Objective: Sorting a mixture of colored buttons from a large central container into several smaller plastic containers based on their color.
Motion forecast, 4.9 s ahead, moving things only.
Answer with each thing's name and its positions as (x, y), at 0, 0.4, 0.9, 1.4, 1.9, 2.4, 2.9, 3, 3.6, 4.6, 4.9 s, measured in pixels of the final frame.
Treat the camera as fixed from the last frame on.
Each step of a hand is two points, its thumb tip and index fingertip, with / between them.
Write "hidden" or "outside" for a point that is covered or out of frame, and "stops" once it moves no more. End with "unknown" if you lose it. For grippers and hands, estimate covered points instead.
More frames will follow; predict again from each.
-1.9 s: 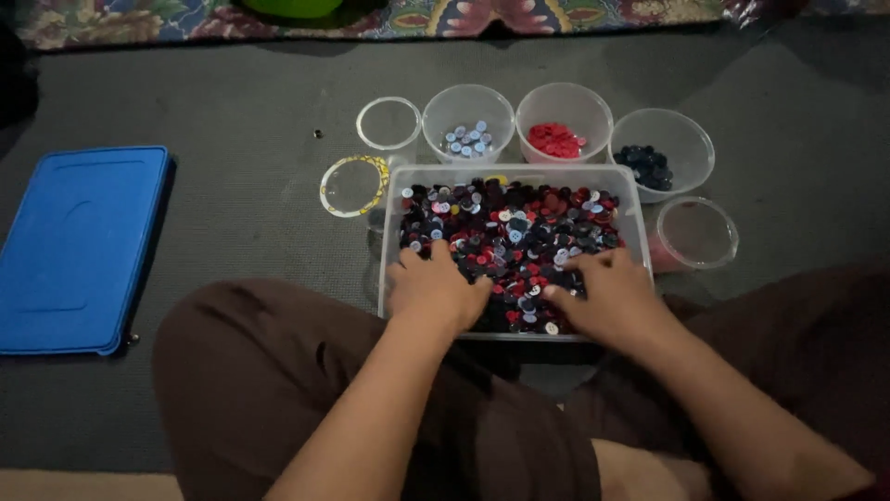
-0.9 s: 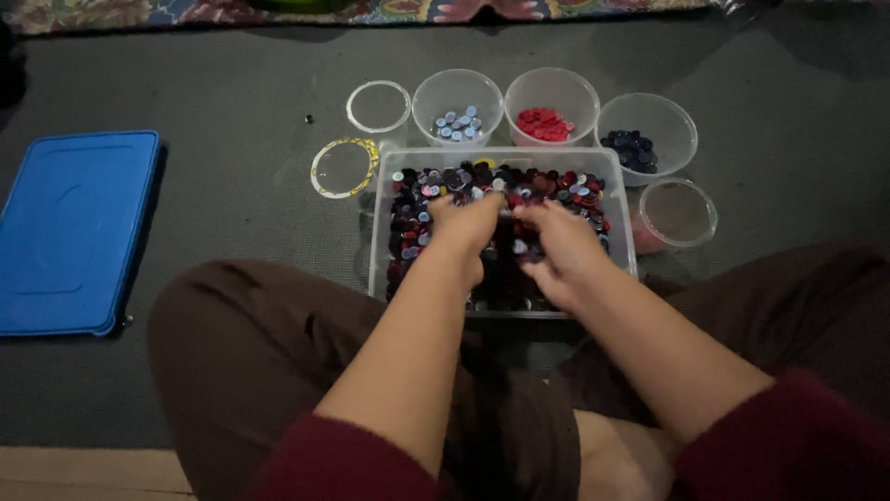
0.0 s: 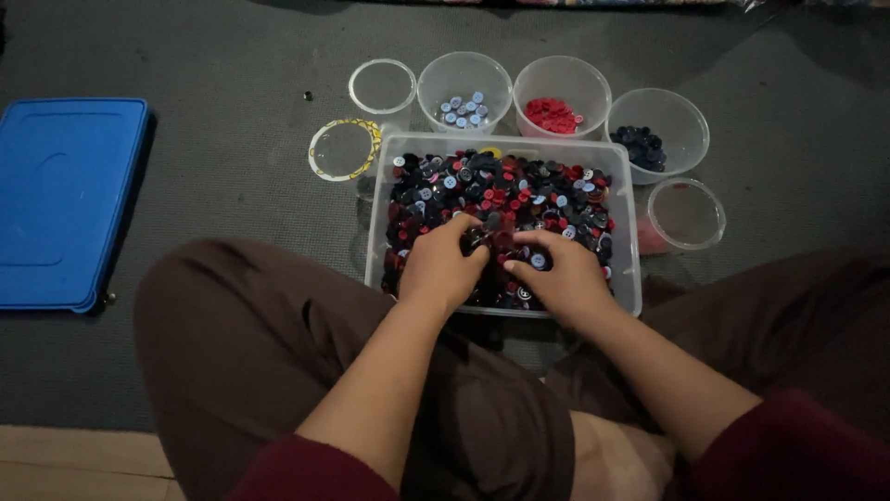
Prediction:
small black button: hidden hidden hidden hidden hidden hidden hidden hidden (544, 231) (509, 224) (515, 221)
left hand: (482, 254)/(481, 233) (493, 254)/(489, 228) (510, 233)/(496, 228) (541, 227)/(526, 227) (595, 192)/(578, 189) (626, 189)/(603, 187) (500, 254)/(489, 233) (502, 248)/(493, 233) (484, 222)/(490, 217) (509, 239)/(505, 226) (509, 231)/(512, 216)
right hand: (509, 270)/(515, 241) (514, 259)/(517, 238) (532, 252)/(537, 246) (611, 197)/(585, 209) (649, 223)/(604, 205) (580, 230)/(565, 218) (523, 284)/(532, 260) (530, 285)/(534, 266) (544, 227)/(534, 222) (520, 232)/(522, 223) (525, 229)/(527, 218)

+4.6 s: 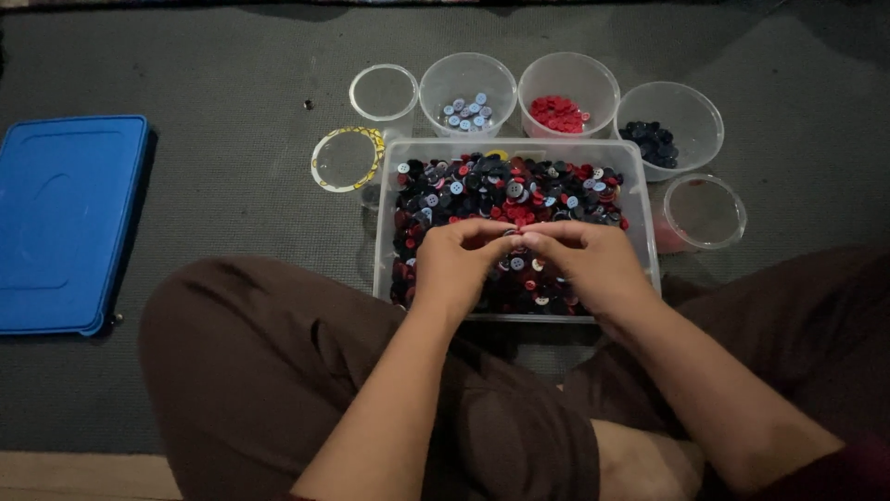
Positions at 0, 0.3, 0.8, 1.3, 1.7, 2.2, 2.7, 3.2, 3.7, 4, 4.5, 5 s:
small red button: hidden hidden hidden hidden hidden (507, 231) (567, 147) hidden hidden hidden hidden hidden
left hand: (516, 247)/(512, 233) (517, 239)/(519, 223) (510, 228)/(512, 217) (515, 227)/(507, 220) (505, 238)/(504, 232) (500, 246)/(499, 234) (480, 187)/(478, 180) (506, 229)/(490, 215) (506, 232)/(501, 230) (516, 226)/(506, 219) (527, 233)/(515, 226) (521, 252)/(518, 243)
right hand: (527, 240)/(530, 229) (533, 236)/(534, 224) (543, 232)/(538, 227) (674, 122)/(645, 138) (500, 225)/(510, 220) (512, 235)/(513, 223) (577, 153)/(585, 149) (549, 225)/(553, 214) (534, 242)/(533, 234) (545, 235)/(542, 225) (542, 234)/(538, 225) (535, 239)/(533, 232)

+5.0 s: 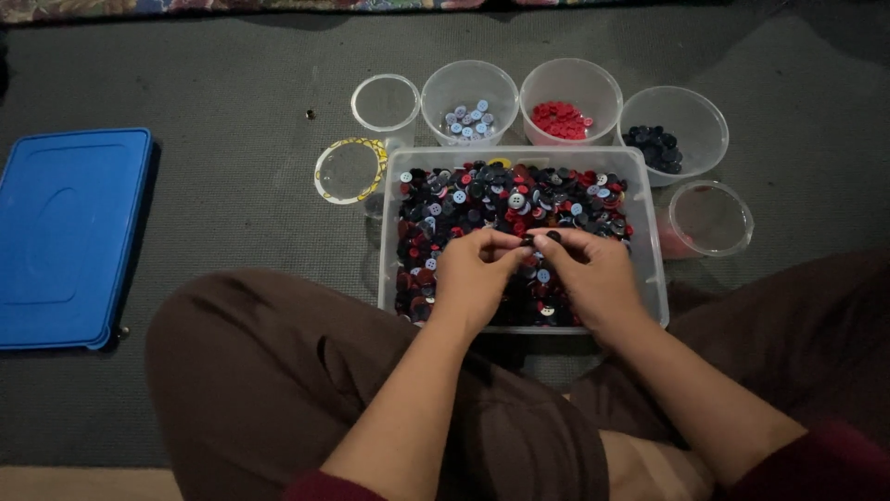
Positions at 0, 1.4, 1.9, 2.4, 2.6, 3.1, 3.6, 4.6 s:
left hand: (523, 255)/(520, 247) (514, 249)/(512, 238) (512, 266)/(511, 255) (513, 246)/(514, 237) (514, 241)/(523, 230) (524, 235)/(514, 211) (513, 225)/(505, 213) (508, 223)/(505, 213)
right hand: (537, 243)/(535, 236) (585, 181)/(613, 148) (533, 265)/(533, 249) (523, 235)/(523, 226) (525, 238)/(523, 221) (553, 218)/(546, 211) (546, 228)/(546, 202) (513, 229)/(514, 207)

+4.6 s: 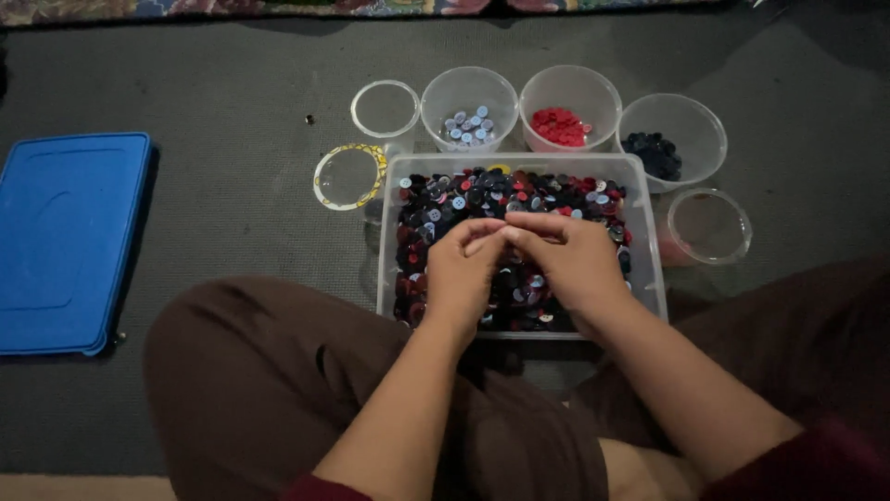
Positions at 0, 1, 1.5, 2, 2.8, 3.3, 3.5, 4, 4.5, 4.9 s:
left hand: (507, 231)/(504, 221) (512, 299)/(506, 253) (509, 270)/(509, 252) (510, 250)/(510, 245) (524, 251)/(524, 243) (498, 222)/(514, 227) (511, 234)/(516, 224) (507, 254)/(509, 226) (519, 261)/(522, 241) (528, 259)/(515, 247)
right hand: (512, 238)/(513, 215) (574, 202)/(587, 186) (690, 138)/(674, 138) (507, 250)/(519, 239) (549, 252)/(545, 236) (557, 267)/(556, 226) (558, 265)/(562, 229) (545, 262)/(545, 241) (532, 257)/(534, 245) (538, 257)/(531, 233)

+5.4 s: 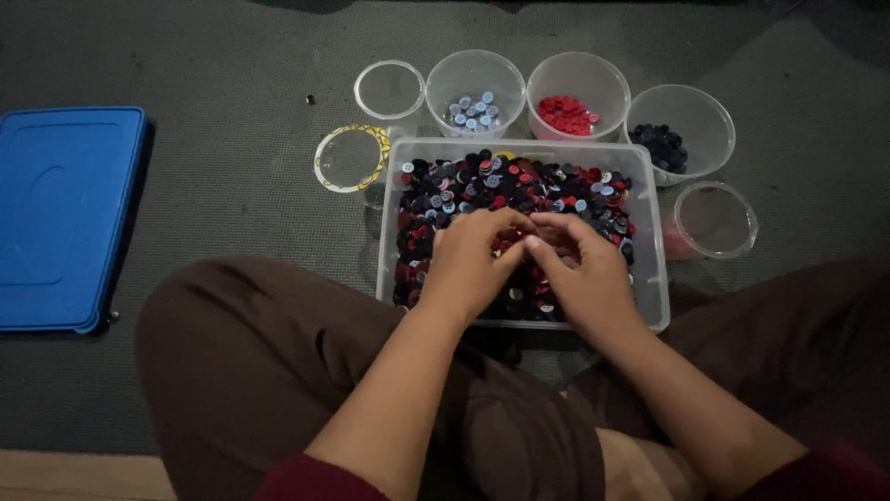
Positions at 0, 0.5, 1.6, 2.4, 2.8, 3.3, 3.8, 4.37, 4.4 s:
clear cup with yellow-patterned rim: (357, 167) (357, 167) (336, 174) (344, 178) stops
dark olive button: hidden hidden hidden hidden (492, 241) (508, 209) hidden hidden hidden
left hand: (524, 248)/(529, 232) (473, 179)/(465, 180) (329, 191)/(330, 203) (504, 276)/(491, 247) (506, 251)/(505, 234) (500, 226)/(502, 206) (541, 247)/(530, 225) (479, 196)/(479, 183) (462, 181)/(461, 169)
right hand: (525, 246)/(527, 223) (541, 254)/(537, 227) (540, 255)/(537, 234) (520, 289)/(522, 238) (538, 264)/(537, 246) (572, 225)/(562, 220) (578, 227)/(565, 227) (564, 242)/(546, 219) (563, 245)/(547, 221)

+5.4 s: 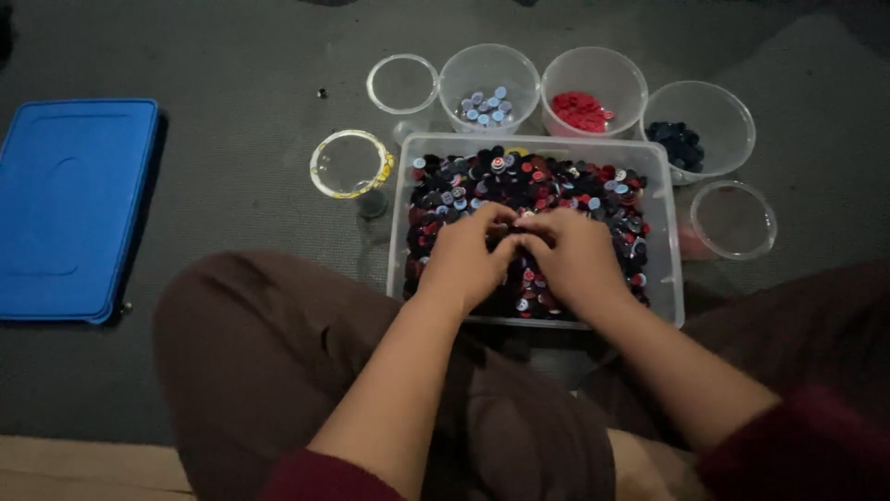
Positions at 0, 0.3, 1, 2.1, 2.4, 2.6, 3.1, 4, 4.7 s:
large black button: hidden (542, 240) (358, 155) hidden hidden hidden hidden hidden hidden
left hand: (517, 248)/(518, 227) (525, 257)/(526, 247) (363, 162)/(355, 165) (524, 267)/(525, 256) (527, 263)/(527, 253) (527, 264)/(529, 255) (520, 249)/(516, 239) (505, 234)/(488, 214) (523, 247)/(516, 237)
right hand: (523, 243)/(518, 230) (542, 258)/(541, 235) (556, 187)/(555, 169) (608, 211)/(602, 198) (703, 185)/(693, 183) (772, 196)/(725, 169) (562, 275)/(578, 237) (531, 264)/(524, 231) (587, 265)/(591, 223)

